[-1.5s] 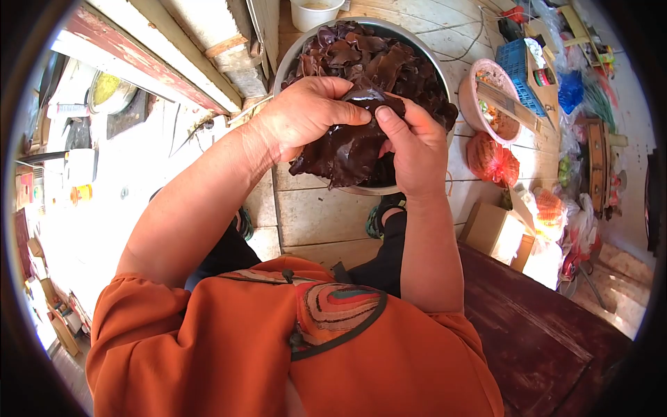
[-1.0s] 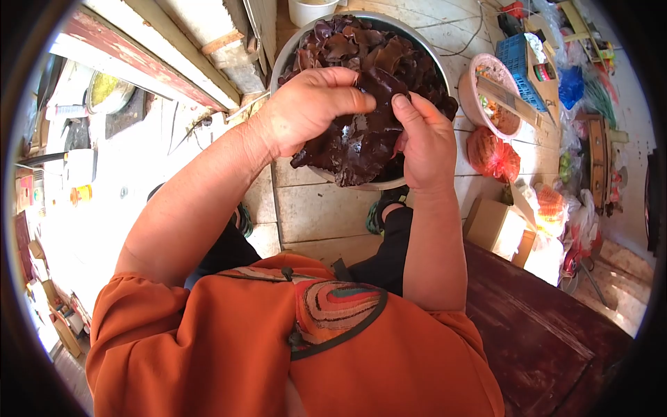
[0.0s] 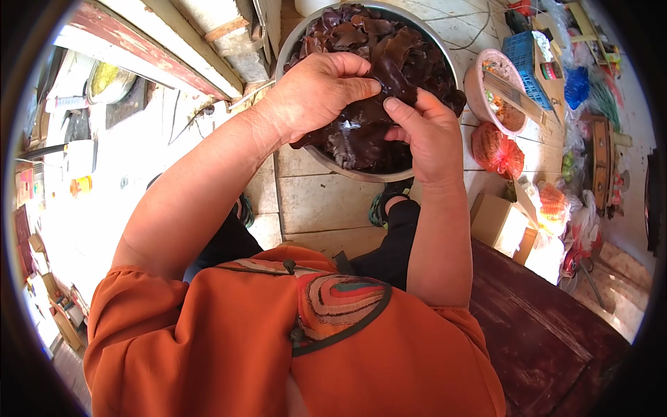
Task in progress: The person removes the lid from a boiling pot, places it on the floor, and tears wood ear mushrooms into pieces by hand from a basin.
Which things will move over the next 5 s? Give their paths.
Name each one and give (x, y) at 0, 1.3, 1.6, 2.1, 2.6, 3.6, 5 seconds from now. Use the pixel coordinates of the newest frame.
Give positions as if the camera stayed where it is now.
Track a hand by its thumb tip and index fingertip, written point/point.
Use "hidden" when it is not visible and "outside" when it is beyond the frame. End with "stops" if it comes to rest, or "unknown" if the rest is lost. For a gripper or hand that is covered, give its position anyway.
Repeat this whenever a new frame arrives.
large dark wood ear mushroom: (361, 121) (345, 152) (339, 146) (327, 122) (348, 129) (357, 134) (357, 115)
left hand: (375, 84)/(381, 84) (378, 118)/(379, 124) (381, 126)/(382, 121) (361, 105)/(364, 92) (374, 113)/(375, 87) (377, 109)/(380, 114) (372, 95)/(377, 89)
right hand: (390, 101)/(387, 92) (381, 128)/(384, 118) (397, 108)/(395, 98) (437, 92)/(437, 83) (379, 107)/(383, 92) (386, 114)/(388, 105) (432, 82)/(436, 69)

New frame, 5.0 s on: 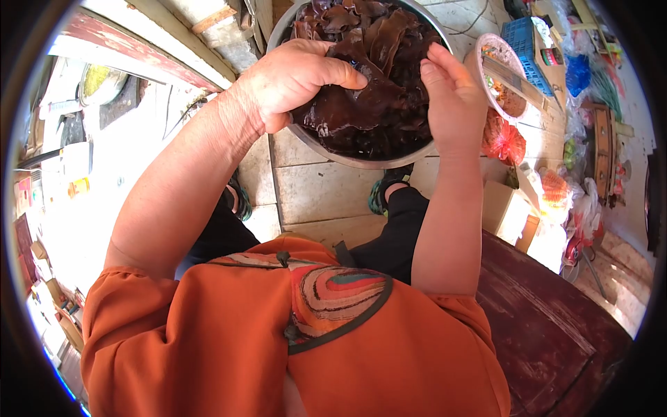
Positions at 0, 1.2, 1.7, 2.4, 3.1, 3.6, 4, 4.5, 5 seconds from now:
large dark wood ear mushroom: (349, 99) (361, 87) (360, 115) (356, 133) (362, 120) (360, 103) (340, 99) (353, 96) (362, 115)
left hand: (365, 77)/(370, 71) (361, 66)/(368, 47) (380, 84)/(378, 76) (377, 91)/(380, 93) (380, 89)/(379, 83) (368, 61)/(372, 59) (350, 48)/(354, 50) (356, 68)/(372, 53) (366, 79)/(373, 51)
right hand: (430, 63)/(434, 50) (407, 72)/(400, 61) (393, 87)/(393, 75) (384, 99)/(389, 91) (405, 83)/(403, 70) (422, 70)/(421, 61) (465, 70)/(466, 62) (392, 83)/(398, 55) (385, 81)/(385, 70)

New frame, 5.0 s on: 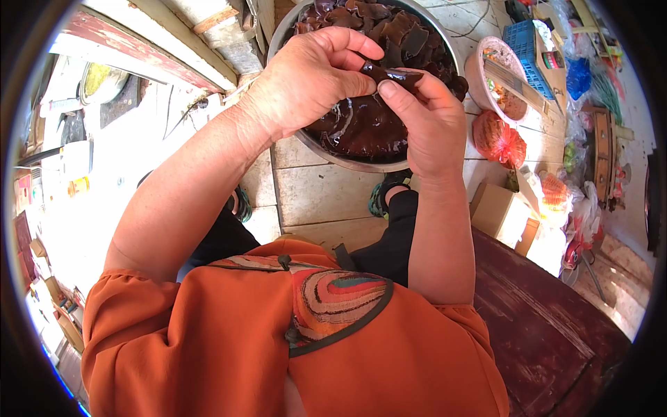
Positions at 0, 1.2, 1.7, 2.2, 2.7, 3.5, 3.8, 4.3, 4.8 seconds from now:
large dark wood ear mushroom: (365, 119) (370, 123) (374, 117) (373, 107) (374, 115) (362, 91) (358, 73) (388, 67) (396, 76)
left hand: (369, 82)/(377, 54) (379, 82)/(383, 79) (382, 93)/(388, 83) (383, 81)/(386, 81) (380, 112)/(381, 96) (363, 72)/(359, 65) (356, 53)/(363, 51) (379, 79)/(393, 50) (370, 79)/(380, 68)
right hand: (389, 85)/(388, 74) (396, 93)/(397, 80) (404, 85)/(402, 73) (419, 86)/(404, 70) (398, 96)/(399, 72) (456, 76)/(455, 70) (413, 82)/(431, 57) (415, 75)/(406, 66) (432, 73)/(421, 69)

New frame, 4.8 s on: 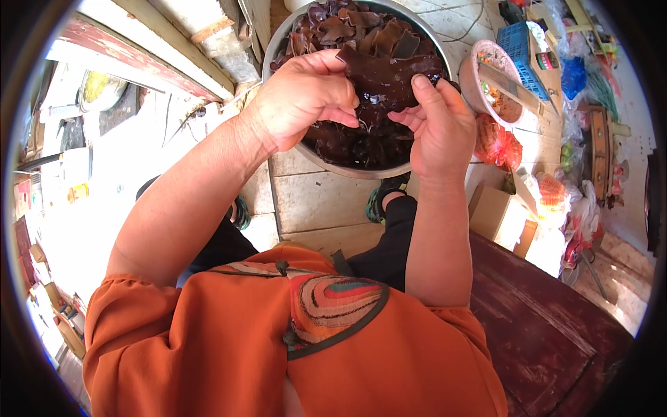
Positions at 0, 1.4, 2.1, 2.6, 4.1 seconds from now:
large dark wood ear mushroom: (386, 83) (359, 121) (363, 128) (369, 120) (338, 76)
left hand: (360, 87)/(370, 76) (363, 100)/(359, 95) (367, 92)/(366, 98) (372, 100)/(372, 98) (348, 70)/(349, 64)
right hand: (421, 79)/(411, 76) (373, 102)/(375, 96) (383, 100)/(382, 86) (391, 90)/(386, 85) (407, 89)/(410, 73)

